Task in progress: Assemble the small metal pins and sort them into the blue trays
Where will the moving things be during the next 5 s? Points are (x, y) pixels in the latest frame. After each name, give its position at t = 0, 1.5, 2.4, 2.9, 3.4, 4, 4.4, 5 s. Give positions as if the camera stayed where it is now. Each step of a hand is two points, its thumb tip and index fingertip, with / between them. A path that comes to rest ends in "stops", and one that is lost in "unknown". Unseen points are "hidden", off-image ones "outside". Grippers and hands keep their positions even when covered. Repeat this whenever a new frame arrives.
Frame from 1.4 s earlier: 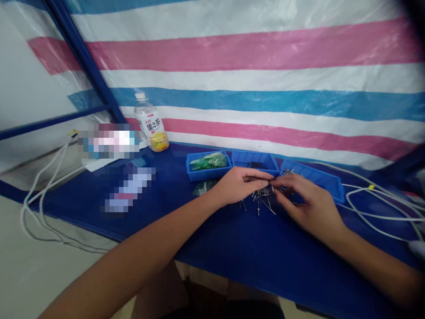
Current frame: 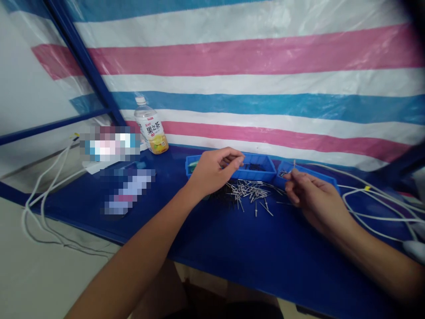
left hand: (242, 161)/(245, 159) (256, 166)/(263, 165) (248, 172)/(255, 170) (247, 173)/(254, 172) (262, 189)/(267, 185) (264, 185)/(267, 181) (266, 187)/(269, 185) (264, 183)/(268, 176)
right hand: (292, 170)/(284, 179) (247, 231)/(233, 209) (249, 211)/(237, 208) (254, 202)/(245, 199) (274, 186)/(272, 183) (269, 188)/(269, 187) (270, 190)/(272, 189) (273, 189)/(268, 185)

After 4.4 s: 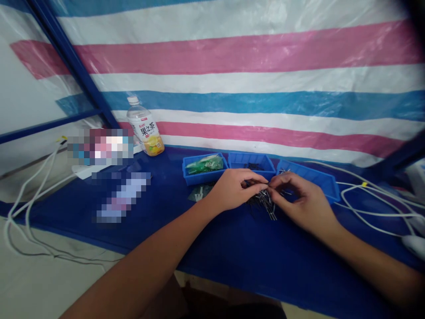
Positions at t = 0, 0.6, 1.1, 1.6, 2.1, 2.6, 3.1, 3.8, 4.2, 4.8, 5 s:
small metal pin: (268, 183) (266, 180) (266, 181) (260, 179) (264, 182) (264, 183) (266, 182) (258, 170) (252, 164) stops
left hand: (266, 187)/(269, 184) (264, 183)/(268, 176) (265, 184)/(272, 179) (258, 183)/(261, 177) (263, 186)/(261, 181) (266, 185)/(261, 177) (268, 187)/(265, 173) (257, 168)/(257, 165) (251, 163)/(252, 162) (254, 165)/(254, 165) (254, 164)/(255, 165)
right hand: (271, 190)/(272, 189) (273, 189)/(268, 185) (272, 187)/(270, 185) (270, 190)/(264, 184) (271, 188)/(267, 186) (265, 191)/(261, 192) (266, 190)/(261, 190) (263, 171)/(261, 178) (251, 203)/(245, 200) stops

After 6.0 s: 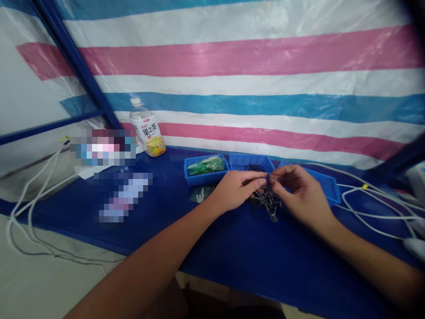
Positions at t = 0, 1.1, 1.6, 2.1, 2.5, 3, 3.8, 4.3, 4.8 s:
small metal pin: (267, 178) (262, 182) (262, 177) (261, 178) (259, 178) (260, 181) (262, 181) (252, 166) (253, 167)
left hand: (265, 183)/(270, 177) (258, 182)/(266, 183) (261, 180)/(265, 176) (260, 181)/(266, 176) (257, 182)/(258, 167) (259, 185)/(263, 173) (263, 184)/(262, 163) (252, 166)/(250, 154) (253, 168)/(252, 157)
right hand: (270, 180)/(274, 177) (264, 186)/(266, 184) (267, 184)/(266, 182) (265, 187)/(263, 182) (266, 185)/(265, 177) (266, 185)/(265, 181) (260, 189)/(263, 199) (259, 182)/(261, 192) (249, 210)/(243, 201)

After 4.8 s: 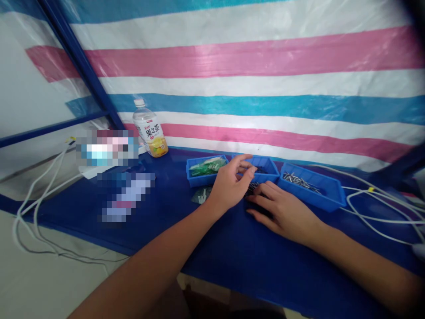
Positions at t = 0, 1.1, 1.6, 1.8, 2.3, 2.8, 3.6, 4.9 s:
small metal pin: (256, 168) (256, 169) (259, 174) (263, 180) (261, 179) (265, 183) (266, 184) (261, 181)
left hand: (256, 170)/(255, 158) (257, 171)/(259, 165) (259, 176)/(262, 173) (263, 182)/(268, 178) (261, 180)/(259, 169) (266, 188)/(262, 177) (267, 188)/(259, 166) (259, 181)/(254, 171)
right hand: (252, 212)/(245, 203) (257, 208)/(243, 205) (269, 189)/(262, 186) (272, 187)/(265, 184) (268, 191)/(262, 182) (271, 187)/(267, 183) (271, 190)/(259, 176) (269, 188)/(267, 176)

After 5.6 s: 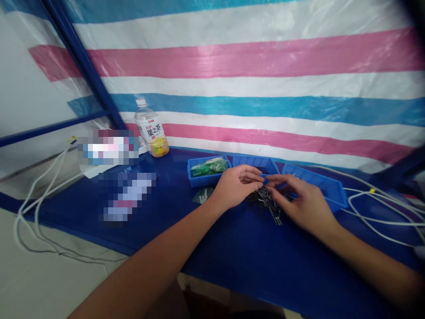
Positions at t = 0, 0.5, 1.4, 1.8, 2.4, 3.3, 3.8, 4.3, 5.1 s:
small metal pin: (264, 183) (263, 183) (255, 164) (255, 165) (260, 172) (263, 180) (264, 184) (265, 184) (267, 182)
left hand: (263, 187)/(262, 177) (264, 185)/(263, 168) (253, 163)/(253, 158) (255, 163)/(254, 159) (260, 172)/(263, 172) (262, 185)/(258, 177) (263, 190)/(262, 179) (263, 188)/(265, 171) (268, 186)/(272, 179)
right hand: (271, 189)/(267, 181) (266, 191)/(264, 195) (253, 216)/(246, 204) (256, 209)/(244, 207) (269, 188)/(268, 182) (271, 188)/(269, 181) (272, 188)/(268, 187) (270, 191)/(268, 189) (272, 187)/(268, 185)

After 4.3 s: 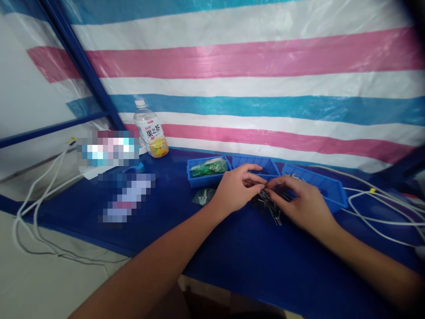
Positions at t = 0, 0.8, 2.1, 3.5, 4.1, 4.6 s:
small metal pin: (265, 184) (267, 182) (264, 183) (253, 167) stops
left hand: (262, 188)/(265, 172) (268, 186)/(272, 179) (262, 184)/(264, 178) (253, 167)/(252, 160) (254, 167)/(254, 162) (254, 167)/(254, 163)
right hand: (270, 191)/(268, 189) (272, 187)/(268, 185) (267, 190)/(264, 189) (255, 208)/(242, 203) (255, 211)/(246, 211) (257, 215)/(240, 215)

